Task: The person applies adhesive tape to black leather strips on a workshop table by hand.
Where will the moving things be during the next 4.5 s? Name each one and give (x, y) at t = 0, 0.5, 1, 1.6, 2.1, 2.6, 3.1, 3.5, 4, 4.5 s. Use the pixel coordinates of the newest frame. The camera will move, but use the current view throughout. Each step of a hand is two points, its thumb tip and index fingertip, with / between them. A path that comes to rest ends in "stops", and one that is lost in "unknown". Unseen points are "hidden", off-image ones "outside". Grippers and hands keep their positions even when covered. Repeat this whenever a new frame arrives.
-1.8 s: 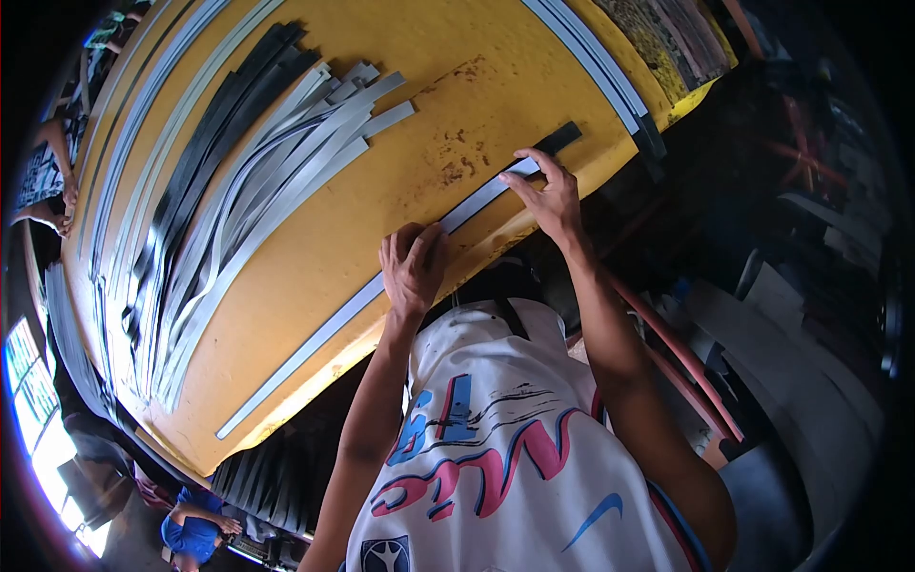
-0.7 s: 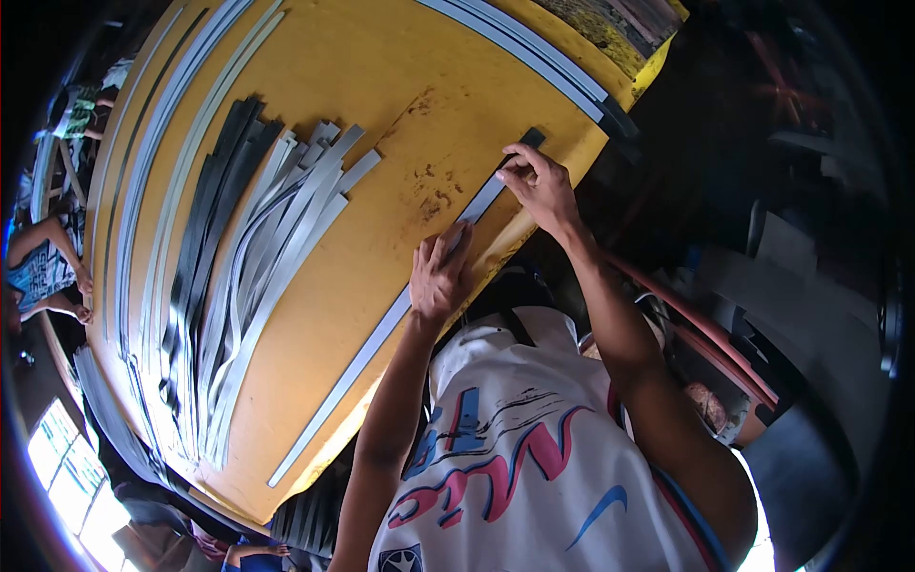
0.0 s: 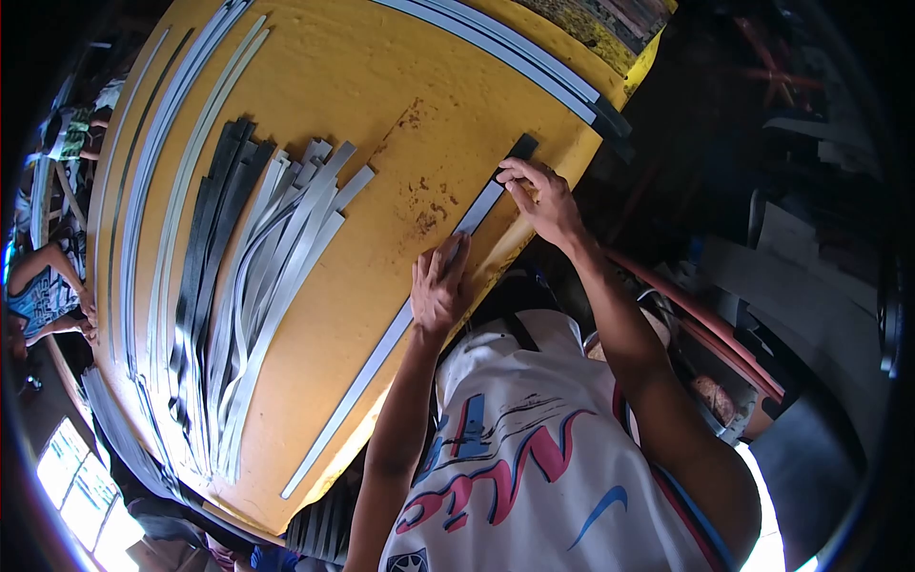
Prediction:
left hand: (456, 276)/(467, 238) (455, 277)/(468, 239) (455, 276)/(468, 238) (486, 247)/(476, 212) (494, 237)/(489, 202) (496, 234)/(491, 199) (492, 239)/(489, 207) (442, 312)/(414, 289) (449, 323)/(407, 305) (319, 446)/(306, 458)
right hand: (513, 184)/(506, 165) (509, 185)/(504, 166) (509, 185)/(502, 167) (510, 186)/(503, 171) (510, 183)/(503, 168) (510, 182)/(503, 168) (499, 179)/(503, 166) (497, 205)/(492, 183) (464, 292)/(441, 245) (471, 240)/(464, 196)

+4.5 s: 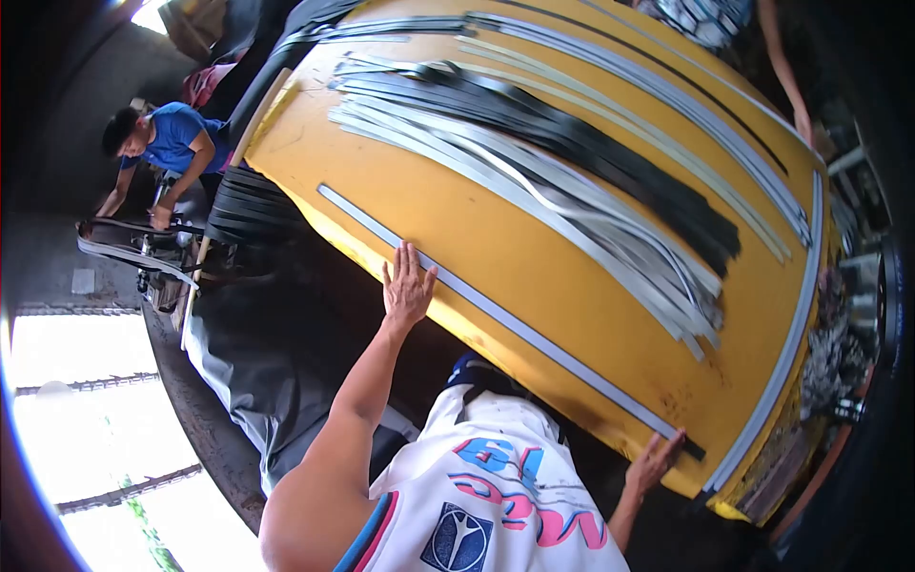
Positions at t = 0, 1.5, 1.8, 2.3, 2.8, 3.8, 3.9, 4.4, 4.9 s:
black leather strip faced with light grey tape: (490, 309) (490, 309) (490, 309) (490, 309) (529, 336) (643, 467) (654, 458) (712, 417) (792, 353)
left hand: (436, 271)/(410, 245) (433, 258)/(401, 240) (373, 204)/(342, 201) (348, 187)/(322, 185) (484, 323)/(489, 328) (548, 332)/(566, 342) (539, 318)/(560, 313) (800, 280)/(791, 262) (812, 271)/(817, 248)
right hand: (660, 437)/(684, 429) (656, 440)/(681, 430) (665, 432)/(689, 433) (667, 419)/(689, 432) (627, 418)/(645, 412) (727, 570)/(731, 556) (725, 569)/(729, 554) (646, 551)/(647, 545) (697, 531)/(701, 523)

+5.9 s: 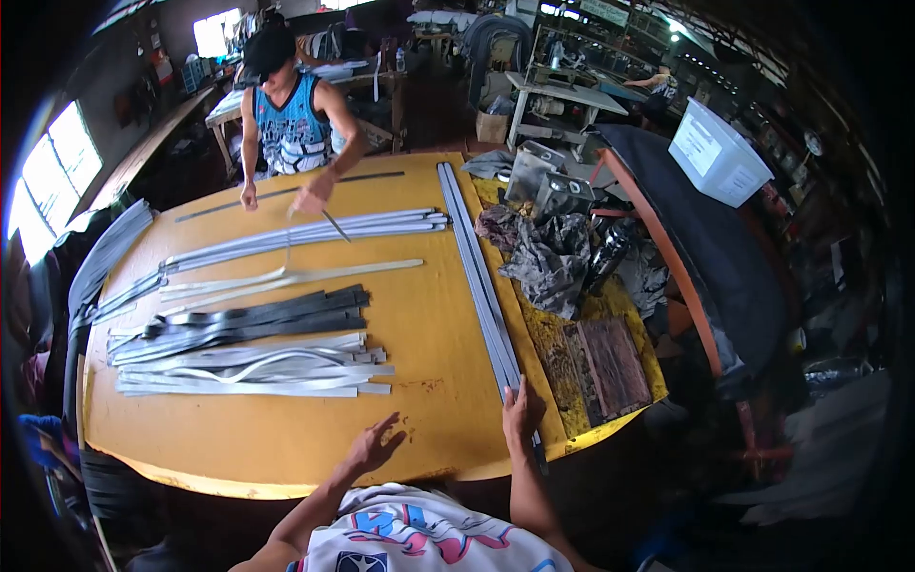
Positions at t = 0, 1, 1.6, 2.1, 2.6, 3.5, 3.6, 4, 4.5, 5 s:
plain black leather strip: hidden hidden hidden hidden (243, 325) (187, 323) (198, 317) (207, 322) (188, 371) (236, 446)
left hand: (405, 436)/(397, 414) (272, 477)/(272, 468) (208, 491)/(209, 487) (227, 513)/(229, 512) (229, 505)/(228, 503) (156, 336)/(188, 334) (150, 325)/(178, 318) (129, 331)/(134, 324) (75, 344)/(78, 340) (109, 420)/(115, 430)
right hand: (509, 390)/(525, 379) (426, 410)/(436, 399) (299, 335)/(302, 332) (315, 333)/(319, 316) (324, 310)/(325, 297) (140, 281)/(147, 275) (129, 287)/(136, 279) (197, 313)/(205, 306) (262, 366)/(269, 360) (356, 451)/(359, 441)

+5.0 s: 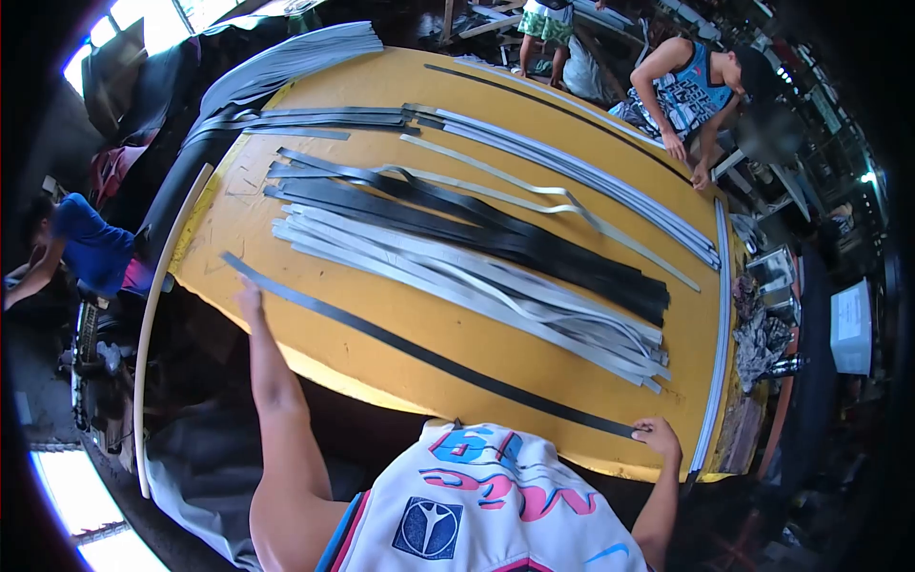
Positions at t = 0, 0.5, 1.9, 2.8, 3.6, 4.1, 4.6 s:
plain black leather strip: (417, 352) (450, 362) (459, 365) stops
light grey adhesive tape strip: hidden hidden (517, 306) (565, 318) (435, 288) (412, 368) (529, 479)
left hand: (245, 272)/(244, 283) (443, 370)/(410, 349) outside (579, 356)/(571, 351) (277, 187)/(288, 181) (215, 221)/(226, 210) (282, 355)/(300, 344)
right hand: (634, 438)/(635, 429) (647, 430)/(653, 419) (630, 345)/(632, 336) (679, 335)/(687, 325) (655, 428)/(660, 412) (664, 501)/(674, 482) (669, 542)/(680, 533)

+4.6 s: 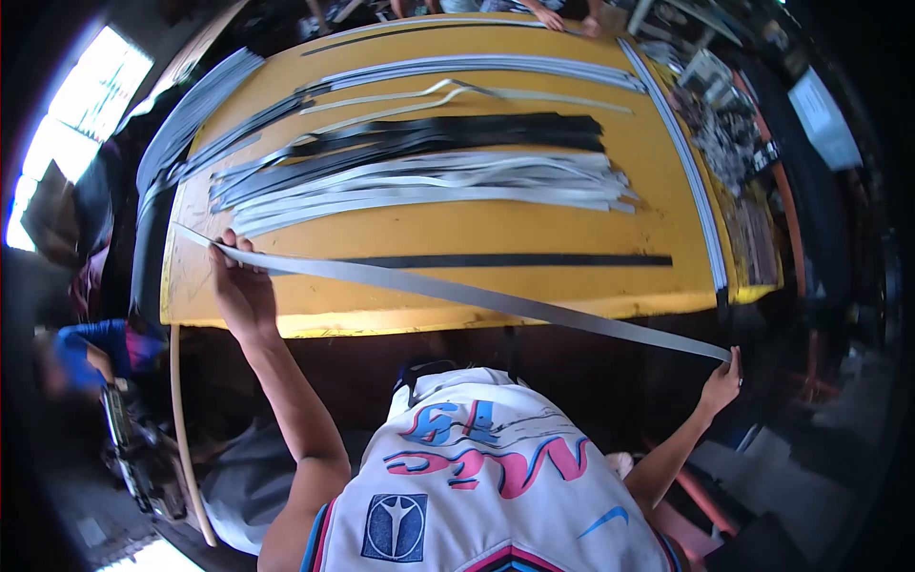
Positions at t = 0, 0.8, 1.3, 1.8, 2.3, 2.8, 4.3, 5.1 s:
plain black leather strip: (479, 260) (479, 260) (423, 263) (447, 266) (405, 265) (356, 263) stops
light grey adhesive tape strip: (479, 296) (610, 382) (586, 442) (519, 376) (337, 273) (307, 276) (316, 280) (317, 279)
left hand: (210, 254)/(222, 240) (467, 336)/(478, 315) (350, 275)/(351, 260) (390, 278)/(393, 263) (276, 284)/(274, 267) (257, 292)/(257, 277) stops
right hand: (726, 364)/(734, 348) (622, 411)/(616, 395) (680, 532)/(687, 512) (534, 383)/(563, 343) (306, 279)/(310, 269) (276, 275)/(281, 273) (287, 278)/(294, 279) (289, 279)/(295, 279)

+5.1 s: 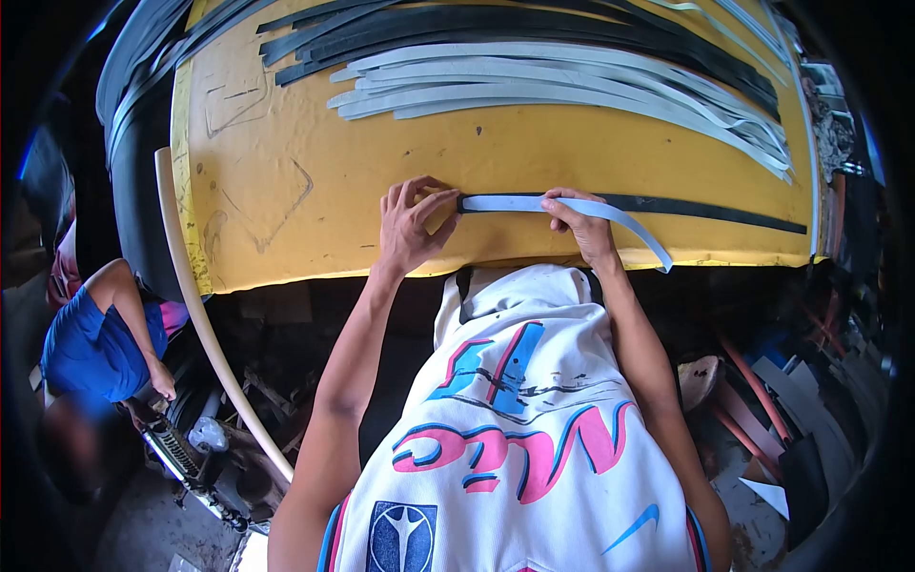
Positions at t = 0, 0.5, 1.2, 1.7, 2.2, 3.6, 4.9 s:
left hand: (453, 218)/(456, 194) (409, 208)/(416, 175) (461, 216)/(459, 189) (462, 215)/(462, 192) stops

